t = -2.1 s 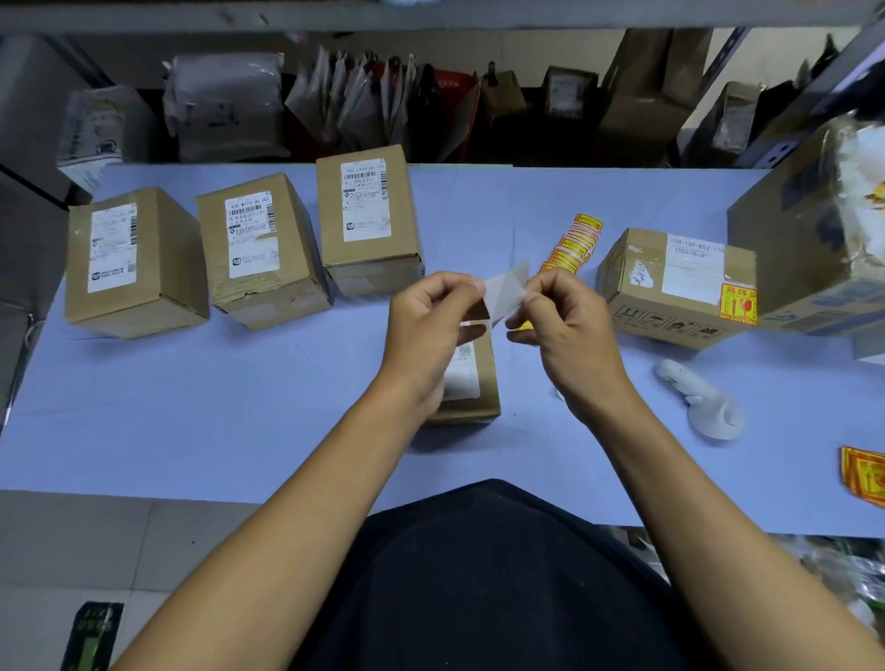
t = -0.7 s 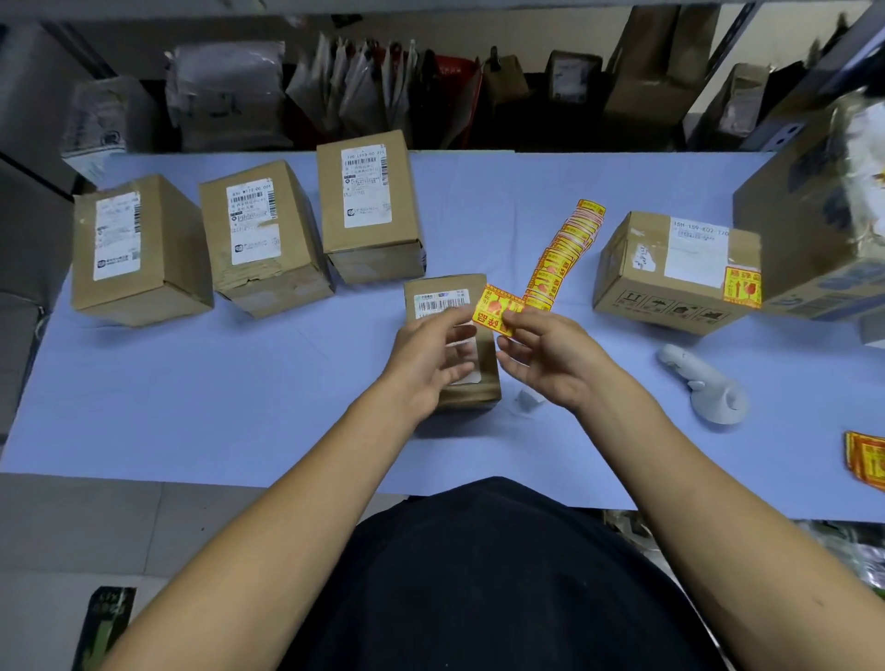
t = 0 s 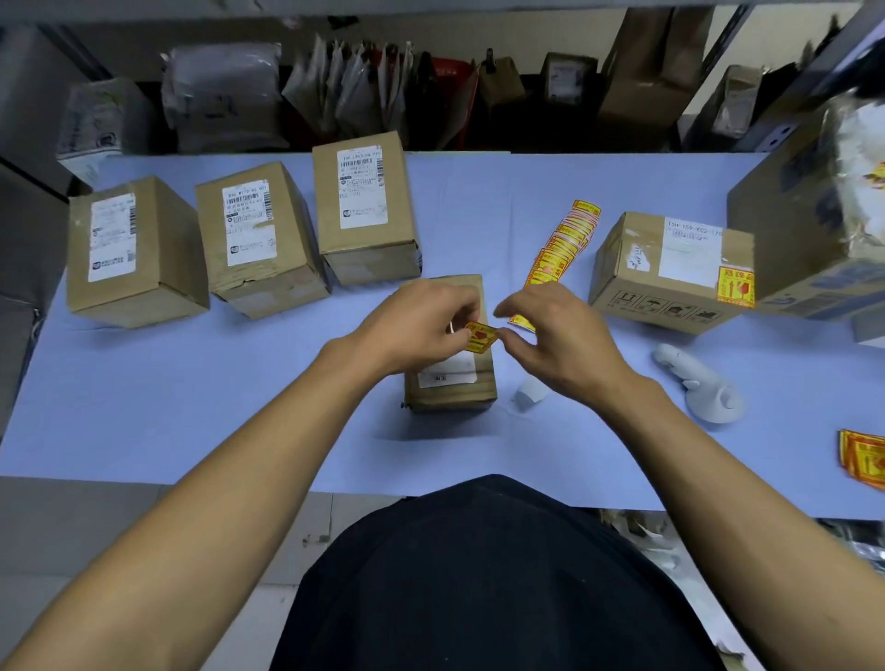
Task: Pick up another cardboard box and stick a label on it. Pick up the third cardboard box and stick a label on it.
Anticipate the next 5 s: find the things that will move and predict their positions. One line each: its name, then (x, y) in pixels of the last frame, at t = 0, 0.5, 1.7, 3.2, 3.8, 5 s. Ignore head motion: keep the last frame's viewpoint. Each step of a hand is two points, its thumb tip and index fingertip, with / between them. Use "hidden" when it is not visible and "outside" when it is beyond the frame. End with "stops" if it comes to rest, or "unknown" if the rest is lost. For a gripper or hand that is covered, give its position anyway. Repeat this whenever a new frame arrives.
small cardboard box with shipping label: (449, 349) (449, 349) (449, 349) (442, 333) (482, 232) (482, 195)
yellow and red fragile sticker: (478, 336) (479, 340) (480, 381) (477, 385) (507, 290) (515, 226)
left hand: (468, 329)/(468, 328) (482, 322)/(439, 259) (459, 374)/(457, 385) (430, 328)/(425, 320) (466, 228)/(467, 228) (371, 203)/(355, 169)
right hand: (501, 328)/(499, 313) (494, 339)/(501, 345) (484, 379)/(498, 388) (469, 326)/(474, 321) (510, 224)/(495, 242) (430, 187)/(432, 166)

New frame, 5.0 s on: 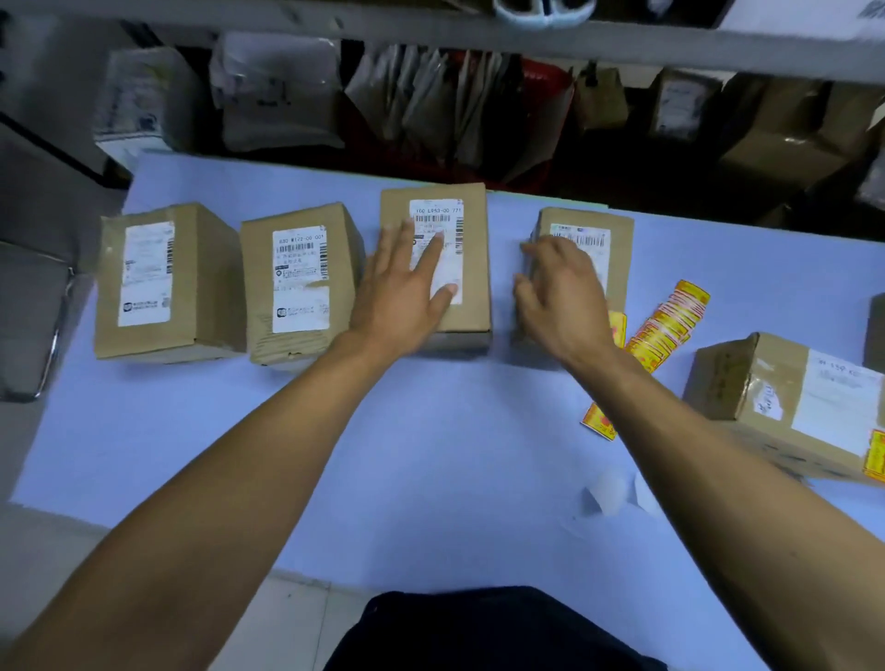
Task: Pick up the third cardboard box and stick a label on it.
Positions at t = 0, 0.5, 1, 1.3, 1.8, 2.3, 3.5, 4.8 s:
tall cardboard box with shipping label: (436, 263) (436, 263) (445, 288) (443, 295) (487, 475) (499, 486) stops
yellow and red fragile sticker: hidden hidden hidden hidden hidden (609, 433) (604, 424) (563, 538)
left hand: (447, 282)/(432, 233) (453, 316)/(433, 262) (426, 246)/(424, 281) (416, 265)/(417, 280) (461, 451)/(461, 450) (519, 487)/(500, 415) (532, 492)/(523, 417) (552, 509)/(556, 516)
right hand: (524, 278)/(527, 246) (462, 322)/(476, 278) (463, 249)/(489, 255) (467, 258)/(488, 249) (517, 449)/(534, 421) (587, 461)/(590, 436) (602, 436)/(597, 427) (576, 526)/(562, 538)

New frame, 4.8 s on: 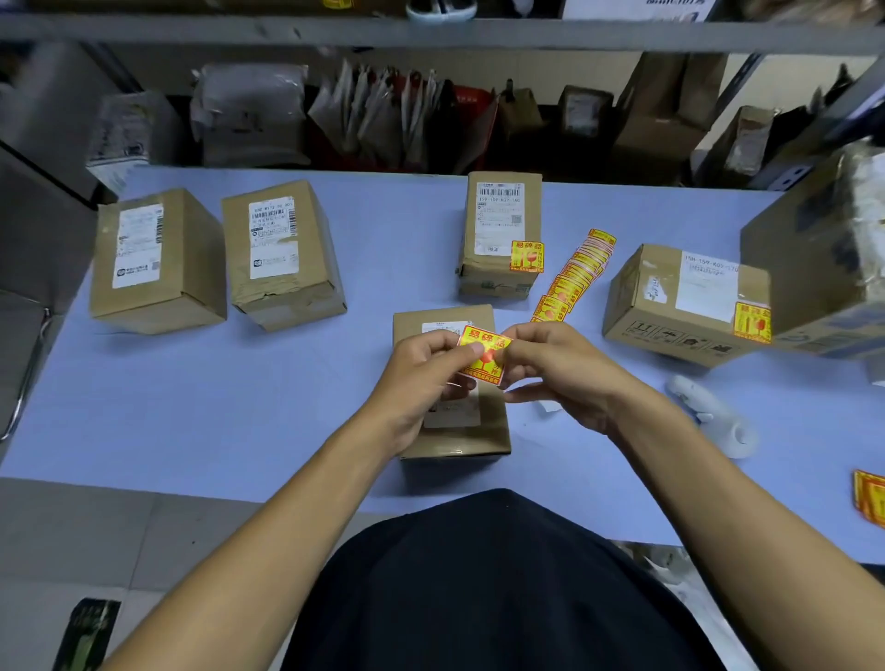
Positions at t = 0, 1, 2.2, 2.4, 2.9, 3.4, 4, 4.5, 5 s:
yellow and red fragile sticker: (484, 354) (476, 338) (489, 345) (475, 346) (479, 361) (472, 357) (492, 354) (500, 384) (497, 422)
white sticker backing paper: hidden hidden (504, 340) (527, 351) (583, 386) hidden hidden hidden (548, 394)
left hand: (477, 345)/(483, 354) (495, 327)/(502, 330) (484, 336)/(494, 345) (449, 341)/(455, 343) (452, 356)/(457, 360) (459, 364)/(465, 366) (481, 366)/(480, 370) (486, 389)/(484, 395) (478, 417)/(476, 431)
right hand: (497, 357)/(486, 362) (507, 322)/(505, 330) (512, 333)/(507, 349) (559, 353)/(547, 361) (573, 392)/(585, 374) (499, 373)/(494, 372) (501, 372)/(503, 373) (516, 380)/(518, 384) (508, 419)/(511, 429)

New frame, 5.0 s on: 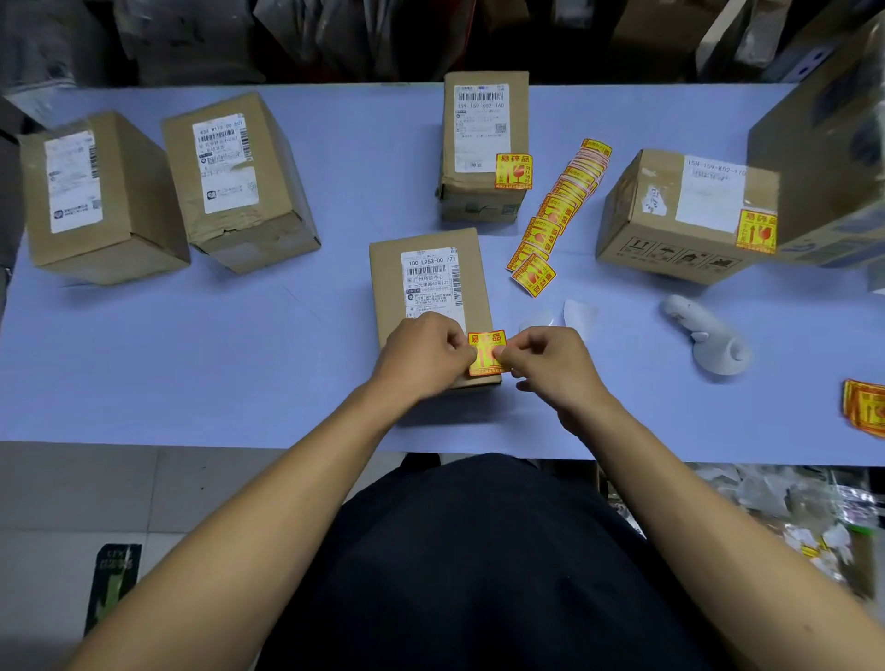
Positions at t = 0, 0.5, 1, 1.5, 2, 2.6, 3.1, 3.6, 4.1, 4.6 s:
tall cardboard box with shipping label: (434, 307) (434, 307) (434, 307) (434, 307) (434, 307) (434, 307) (429, 303) (414, 297) (350, 147) (352, 108)
yellow and red fragile sticker: (485, 353) (481, 363) (477, 364) (479, 363) (480, 365) (479, 364) (477, 362) (463, 358) (403, 200) (397, 157)
left hand: (466, 349)/(464, 364) (456, 360)/(454, 375) (458, 359)/(454, 373) (460, 355)/(454, 370) (460, 360)/(452, 372) (443, 347)/(422, 305) (426, 331)/(383, 280) (402, 302)/(381, 278) (341, 147)/(333, 147) (339, 96)/(334, 109)
right hand: (497, 349)/(501, 359) (490, 354)/(496, 367) (482, 350)/(497, 359) (492, 342)/(497, 355) (493, 343)/(495, 355) (479, 321)/(494, 309) (467, 334)/(500, 305) (448, 295)/(468, 279) (383, 137)/(388, 148) (378, 99)/(394, 112)

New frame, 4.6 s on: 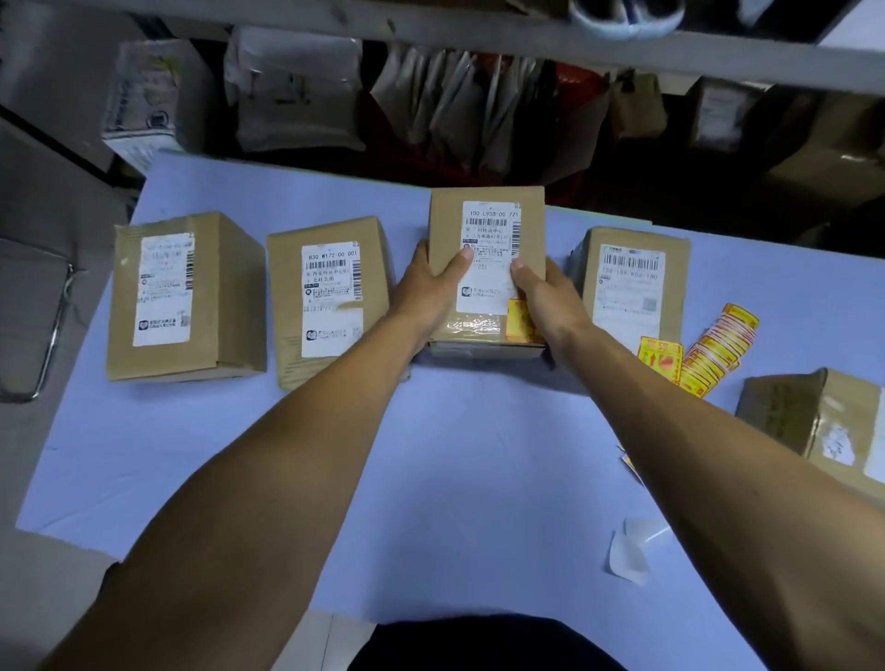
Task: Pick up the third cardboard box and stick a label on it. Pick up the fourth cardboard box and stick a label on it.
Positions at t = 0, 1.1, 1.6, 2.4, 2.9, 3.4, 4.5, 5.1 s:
worn cardboard box with torn shipping label: (332, 302) (332, 302) (341, 345) (380, 496) (539, 526) (556, 510) (561, 530) (561, 530)
yellow and red fragile sticker: (650, 462) (650, 462) (650, 462) (650, 462) (650, 462) (650, 462) (649, 477) (672, 503)
left hand: (471, 247)/(455, 244) (344, 348)/(318, 291) (303, 348)/(287, 332) (346, 510)/(347, 473) (520, 531)/(509, 489) (536, 512)/(472, 444) (604, 541)/(589, 454) (610, 530)/(597, 455)
right hand: (515, 259)/(521, 256) (353, 360)/(370, 303) (349, 346)/(391, 318) (401, 520)/(422, 456) (574, 548)/(572, 514) (602, 530)/(598, 486) (659, 478)/(657, 470) (679, 490)/(689, 509)

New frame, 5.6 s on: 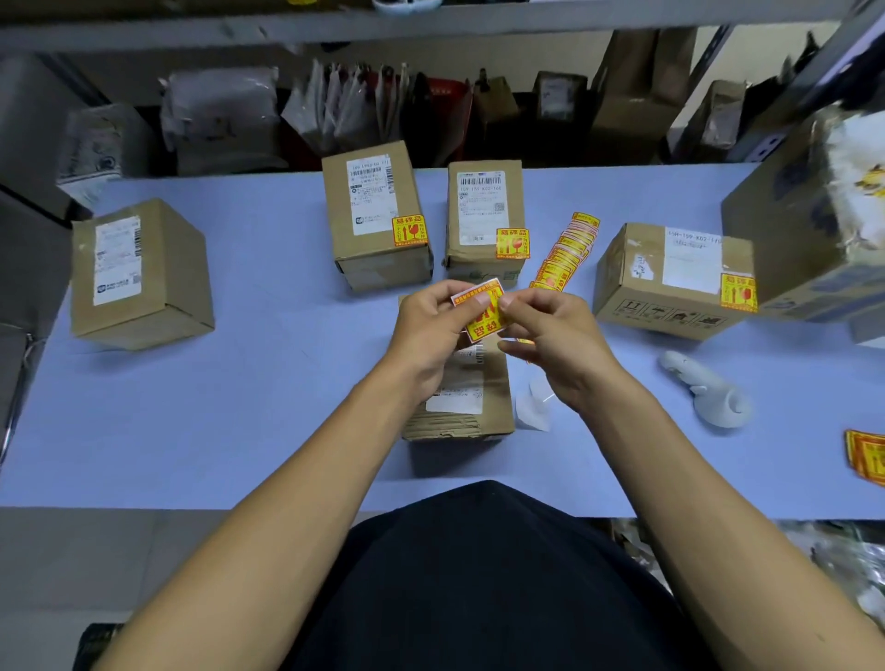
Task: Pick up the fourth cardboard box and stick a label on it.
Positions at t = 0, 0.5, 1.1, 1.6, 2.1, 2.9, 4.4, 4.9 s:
yellow and red fragile sticker: (481, 310) (449, 275) (445, 256) (443, 251) (442, 249) (447, 251) (476, 321) (477, 320)
left hand: (484, 298)/(485, 295) (474, 282)/(461, 267) (473, 272)/(456, 246) (475, 270)/(451, 255) (475, 266)/(448, 254) (476, 268)/(464, 243) (447, 319)/(452, 322) (459, 330)/(464, 329)
right hand: (499, 301)/(495, 312) (486, 290)/(480, 298) (484, 276)/(477, 286) (487, 276)/(478, 284) (485, 275)/(476, 282) (483, 274)/(473, 281) (569, 381)/(564, 392) (519, 345)/(506, 311)

